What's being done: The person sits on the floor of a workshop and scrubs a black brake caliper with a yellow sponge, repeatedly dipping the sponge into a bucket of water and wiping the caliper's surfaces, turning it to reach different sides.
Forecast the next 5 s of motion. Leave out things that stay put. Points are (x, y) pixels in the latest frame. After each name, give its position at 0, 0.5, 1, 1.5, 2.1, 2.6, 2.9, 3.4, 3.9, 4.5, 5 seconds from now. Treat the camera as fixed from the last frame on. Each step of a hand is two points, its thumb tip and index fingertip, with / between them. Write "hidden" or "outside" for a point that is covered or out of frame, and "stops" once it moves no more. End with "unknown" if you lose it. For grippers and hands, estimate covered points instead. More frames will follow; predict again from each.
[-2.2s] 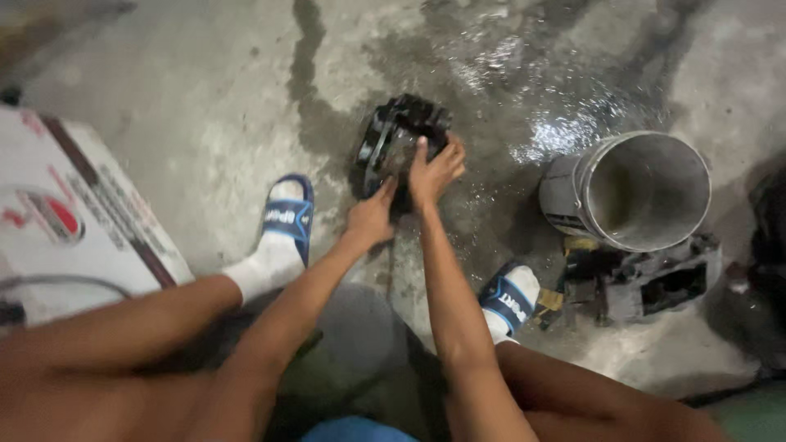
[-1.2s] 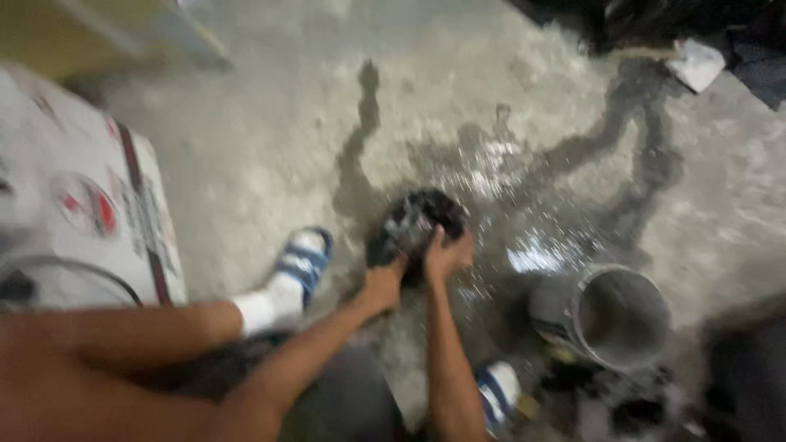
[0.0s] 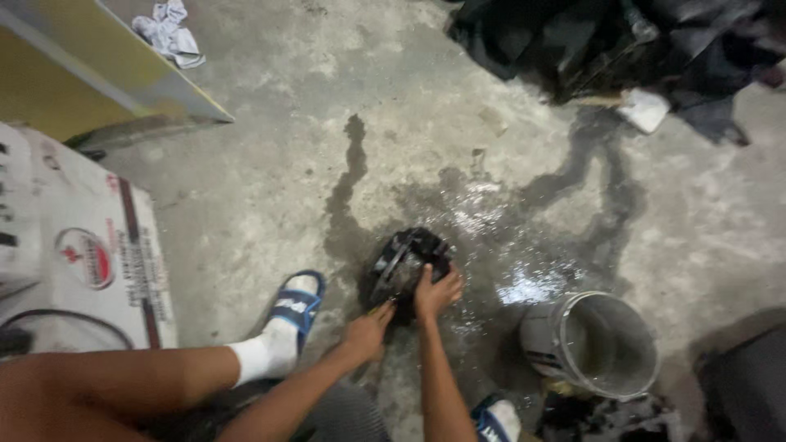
yellow sponge: (387, 306) hidden hidden hidden (385, 303) (387, 296) (384, 301) (377, 309) (386, 300) (376, 305) (368, 309)
left hand: (382, 335)/(397, 299) (391, 351)/(392, 297) (394, 309)/(400, 293) (379, 333)/(395, 299) (380, 336)/(396, 300) (380, 336)/(388, 297) (380, 332)/(387, 302) (373, 337)/(389, 304) (380, 341)/(386, 303) (381, 330)/(387, 304) (368, 337)/(380, 306)

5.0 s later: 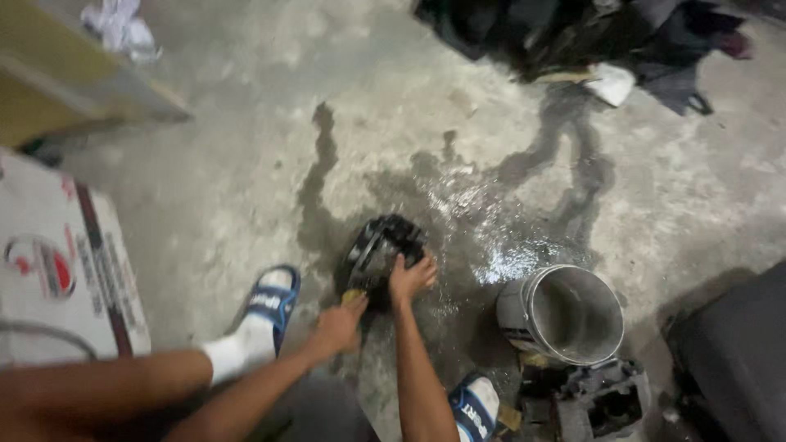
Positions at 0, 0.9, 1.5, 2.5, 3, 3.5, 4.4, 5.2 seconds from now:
yellow sponge: (352, 297) (361, 290) hidden hidden (337, 290) (353, 301) (363, 291) (345, 295)
left hand: (355, 325)/(365, 294) (359, 325)/(366, 289) (362, 324)/(368, 287) (361, 313)/(371, 285) (336, 308)/(349, 301) (350, 316)/(361, 299) (360, 304)/(371, 291) (348, 309)/(355, 300)
right hand: (400, 257)/(427, 252) (398, 256)/(425, 248) (401, 254)/(426, 248) (399, 249)/(431, 241) (409, 244)/(422, 238) (581, 272)/(575, 272) (400, 297)/(409, 310) (556, 308)/(565, 314)

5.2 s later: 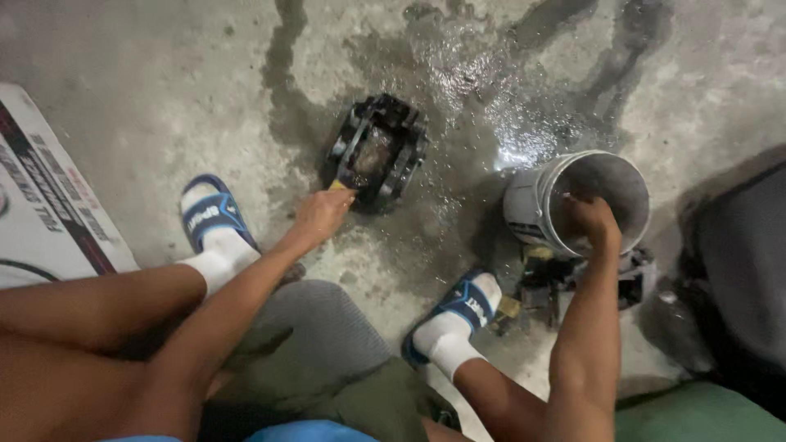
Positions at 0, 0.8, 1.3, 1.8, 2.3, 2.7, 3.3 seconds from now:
yellow sponge: (340, 189) (345, 190) (348, 191) (349, 196) (350, 202) (344, 201) (357, 187)
left hand: (345, 204)/(351, 194) (363, 170)/(369, 168) (351, 217)/(359, 191) (348, 211)/(353, 198) (354, 231)/(358, 202) (343, 242)/(353, 200) (355, 222)/(366, 173)
right hand: (565, 192)/(572, 198) (385, 176)/(382, 170) (400, 150)/(424, 138) (388, 158)/(424, 146) stops

